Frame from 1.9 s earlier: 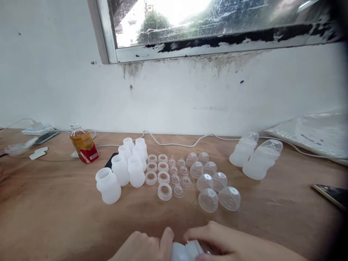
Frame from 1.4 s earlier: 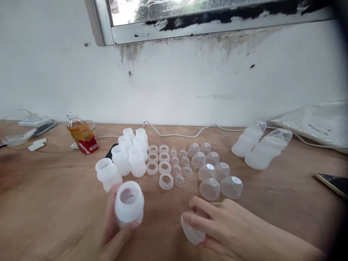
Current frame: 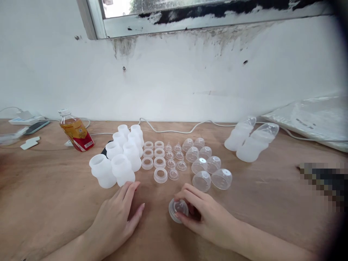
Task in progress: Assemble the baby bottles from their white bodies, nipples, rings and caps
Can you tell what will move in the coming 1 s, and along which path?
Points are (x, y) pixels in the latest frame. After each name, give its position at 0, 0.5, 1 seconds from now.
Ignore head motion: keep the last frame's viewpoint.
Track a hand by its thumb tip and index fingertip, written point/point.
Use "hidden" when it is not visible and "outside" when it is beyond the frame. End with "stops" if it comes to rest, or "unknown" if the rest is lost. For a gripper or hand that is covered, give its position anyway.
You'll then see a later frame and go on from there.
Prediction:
translucent screw ring: (178, 210) (172, 201) hidden
clear nipple: (181, 208) (174, 199) (186, 175)
left hand: (138, 203)/(140, 187) (170, 207)/(173, 196) (136, 194)/(144, 191)
right hand: (181, 212)/(175, 203) (175, 196)/(173, 200) (188, 174)/(188, 173)

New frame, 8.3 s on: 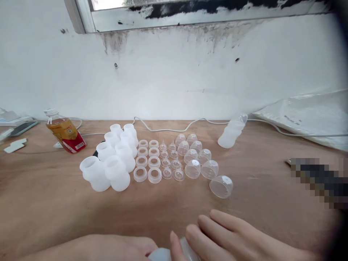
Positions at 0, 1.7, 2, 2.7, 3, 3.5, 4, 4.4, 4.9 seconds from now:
white bottle body: (160, 256) (82, 196) (83, 193) (87, 187) (88, 184) stops
translucent screw ring: (186, 250) (179, 200) (178, 196) (179, 199) (179, 198) (181, 197) (179, 201) (173, 203) (166, 201)
clear nipple: hidden (190, 205) (188, 201) (189, 202) (189, 202) (191, 202) (189, 204) (185, 203) (174, 200)
left hand: outside (94, 199)/(90, 187) unknown

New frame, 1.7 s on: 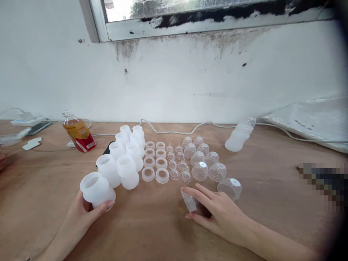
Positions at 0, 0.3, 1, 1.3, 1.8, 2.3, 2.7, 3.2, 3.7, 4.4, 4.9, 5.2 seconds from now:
white bottle body: (98, 191) (100, 189) (103, 182) (105, 180) stops
translucent screw ring: (189, 200) (189, 196) (190, 199) (190, 198) (191, 197) (189, 201) (183, 202) (176, 201) (164, 194) (164, 189) stops
clear nipple: (200, 206) (199, 201) (200, 203) (200, 202) (201, 202) (199, 205) (195, 204) (184, 200) (182, 190) (179, 187) stops
right hand: (190, 212)/(183, 191) (192, 207)/(185, 187) (192, 207)/(184, 186) (191, 206)/(184, 187) (192, 207)/(184, 187) (192, 207)/(183, 186) (183, 213)/(188, 200) (177, 208)/(184, 207) (182, 195)/(178, 186) (180, 191)/(174, 180) (226, 134)/(228, 122) (236, 128)/(247, 115)

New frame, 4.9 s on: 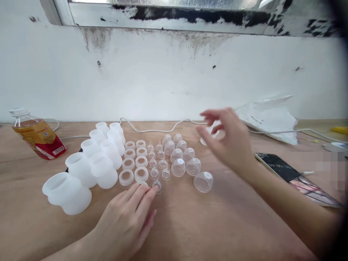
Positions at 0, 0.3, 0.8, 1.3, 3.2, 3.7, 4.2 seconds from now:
white bottle body: (208, 136) (210, 135) (150, 211) hidden hidden (102, 210) (94, 188)
translucent screw ring: (216, 125) (216, 124) (166, 193) hidden (207, 140) (180, 206) (163, 223)
clear nipple: hidden hidden (179, 190) hidden (210, 138) (185, 208) (171, 225)
clear dome cap: (219, 119) (219, 119) (182, 191) (212, 163) (179, 184) stops
left hand: (149, 206)/(159, 189) (153, 212)/(164, 189) (154, 217)/(158, 176) unknown
right hand: (198, 131)/(199, 119) (208, 125)/(216, 112) (149, 224)/(166, 187) (213, 165)/(203, 150) (192, 139)/(193, 122) (180, 213)/(163, 194) (165, 240)/(158, 216)

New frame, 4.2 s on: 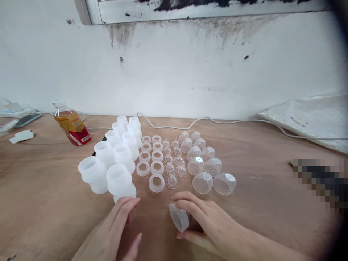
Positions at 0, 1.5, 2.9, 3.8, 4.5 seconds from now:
translucent screw ring: (178, 217) (164, 194) hidden hidden (143, 182)
clear nipple: (188, 219) (193, 208) (185, 182) stops
left hand: (132, 223)/(139, 200) (166, 201)/(169, 191) (136, 188)/(142, 188) (139, 189)/(148, 181) (74, 165)/(44, 138)
right hand: (181, 232)/(174, 208) (178, 215)/(191, 206) (182, 185)/(186, 180) (191, 174)/(186, 159) (240, 167)/(230, 149)

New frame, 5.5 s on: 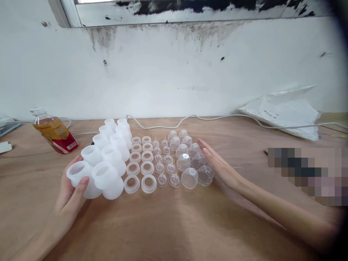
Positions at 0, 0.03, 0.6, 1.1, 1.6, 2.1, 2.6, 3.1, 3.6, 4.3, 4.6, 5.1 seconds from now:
left hand: (87, 173)/(78, 156) (87, 172)/(78, 156) (88, 169)/(79, 154) (137, 238)/(157, 214) (145, 256)/(161, 207) outside/(160, 209) unknown
right hand: (204, 149)/(198, 138) (203, 148)/(197, 138) (204, 147)/(197, 137) (177, 246)/(155, 202) stops

